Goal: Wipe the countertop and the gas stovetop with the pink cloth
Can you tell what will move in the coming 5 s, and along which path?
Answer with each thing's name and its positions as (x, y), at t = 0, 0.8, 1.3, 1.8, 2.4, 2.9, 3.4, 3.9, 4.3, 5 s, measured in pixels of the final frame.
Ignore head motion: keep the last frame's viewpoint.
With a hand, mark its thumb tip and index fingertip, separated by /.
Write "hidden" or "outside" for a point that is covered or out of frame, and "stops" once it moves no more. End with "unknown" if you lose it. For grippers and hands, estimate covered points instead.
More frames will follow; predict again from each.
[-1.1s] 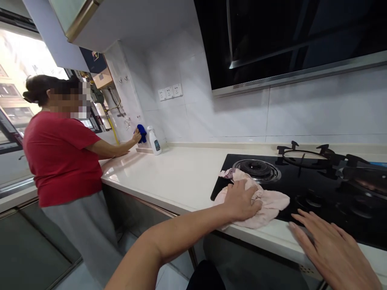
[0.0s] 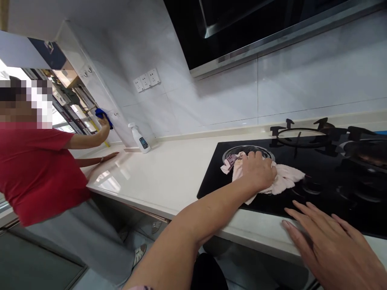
pink cloth: (265, 175) (265, 182) (259, 190) stops
left hand: (275, 166)/(267, 163) (282, 182)/(272, 171) (281, 197)/(275, 180) stops
right hand: (309, 242)/(287, 222) (291, 233)/(289, 210) (296, 234)/(289, 213) (291, 234)/(290, 213) (297, 236)/(289, 215) (295, 236)/(290, 214) (299, 238)/(289, 214) (304, 241)/(289, 217) (303, 241)/(288, 217) (308, 242)/(288, 218)

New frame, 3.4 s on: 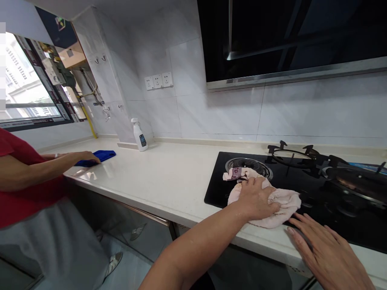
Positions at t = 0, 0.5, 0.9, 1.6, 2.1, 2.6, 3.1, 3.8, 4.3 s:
pink cloth: (263, 199) (263, 200) (263, 199) (263, 200) (263, 199) (263, 200) (261, 200) (194, 180) (166, 176)
left hand: (280, 205)/(275, 190) (281, 206)/(275, 190) (281, 206)/(276, 190) (282, 206)/(275, 191) (283, 206)/(276, 191) (283, 206)/(276, 191) (276, 207)/(271, 191) (192, 181)/(191, 174) (163, 175)/(159, 170)
right hand: (299, 243)/(288, 222) (304, 246)/(289, 225) (303, 246)/(287, 225) (307, 246)/(288, 226) (302, 244)/(288, 223) (300, 244)/(288, 223) (295, 241)/(288, 222) (311, 249)/(288, 230) (308, 247)/(287, 229)

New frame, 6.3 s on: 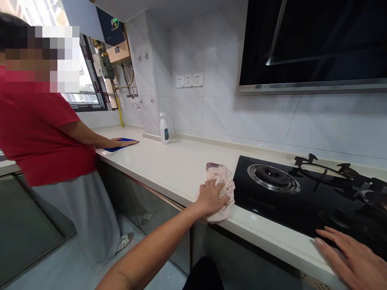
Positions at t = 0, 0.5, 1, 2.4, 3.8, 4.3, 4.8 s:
pink cloth: (220, 190) (215, 193) (215, 192) hidden (258, 200) (247, 184) (237, 186)
left hand: (227, 197)/(225, 186) (194, 180)/(193, 177) stops
right hand: (320, 246)/(315, 233) (226, 197)/(224, 184) (194, 186)/(201, 177) unknown

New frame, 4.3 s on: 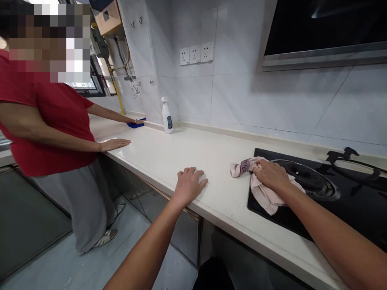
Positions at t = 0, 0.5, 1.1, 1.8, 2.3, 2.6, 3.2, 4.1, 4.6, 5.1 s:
pink cloth: (266, 184) (254, 186) (233, 196) (238, 199) (237, 199) (238, 198) (240, 198) (242, 153) (234, 152) (188, 163)
left hand: (205, 180)/(204, 175) (205, 180)/(203, 175) (204, 179)/(203, 173) (230, 185)/(224, 174) (249, 190)/(234, 176) (245, 191)/(241, 178) (266, 200)/(249, 178) (256, 150)/(247, 145) (240, 150)/(235, 145) (195, 159)/(193, 154)
right hand: (253, 168)/(257, 165) (238, 177)/(242, 171) (211, 187)/(215, 178) (291, 224)/(280, 208) (315, 242)/(302, 223) (314, 242)/(301, 222) (313, 248)/(302, 224) unknown

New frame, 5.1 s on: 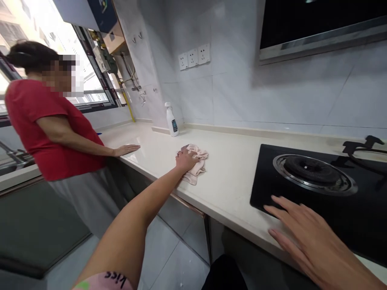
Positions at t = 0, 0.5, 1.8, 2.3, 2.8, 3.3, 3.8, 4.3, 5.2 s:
pink cloth: (193, 163) (212, 193) (222, 151) (189, 171) (225, 195) (234, 176) (232, 194) (232, 182) (235, 171)
left hand: (199, 159)/(197, 154) (223, 196)/(222, 182) (227, 148)/(224, 144) (195, 169)/(193, 162) (238, 196)/(233, 181) (248, 172)/(244, 165) (243, 195)/(241, 183) (248, 177)/(244, 167) (228, 151)/(230, 154)

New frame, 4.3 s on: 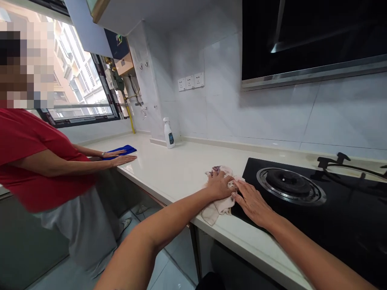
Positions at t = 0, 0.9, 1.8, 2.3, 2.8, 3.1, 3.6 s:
pink cloth: (220, 193) (224, 183) (246, 170) (267, 218) (253, 189) (247, 174) (229, 165)
left hand: (234, 188)/(232, 179) (218, 163)/(220, 167) (219, 168)/(221, 171) (221, 173)/(223, 175) (225, 172)/(226, 174) (226, 165)/(227, 167) (223, 163)/(223, 164)
right hand: (234, 194)/(233, 182) (217, 180)/(219, 172) (240, 173)/(246, 168) (273, 235)/(269, 223) (239, 181)/(242, 172) (235, 168)/(238, 162) (220, 167)/(224, 161)

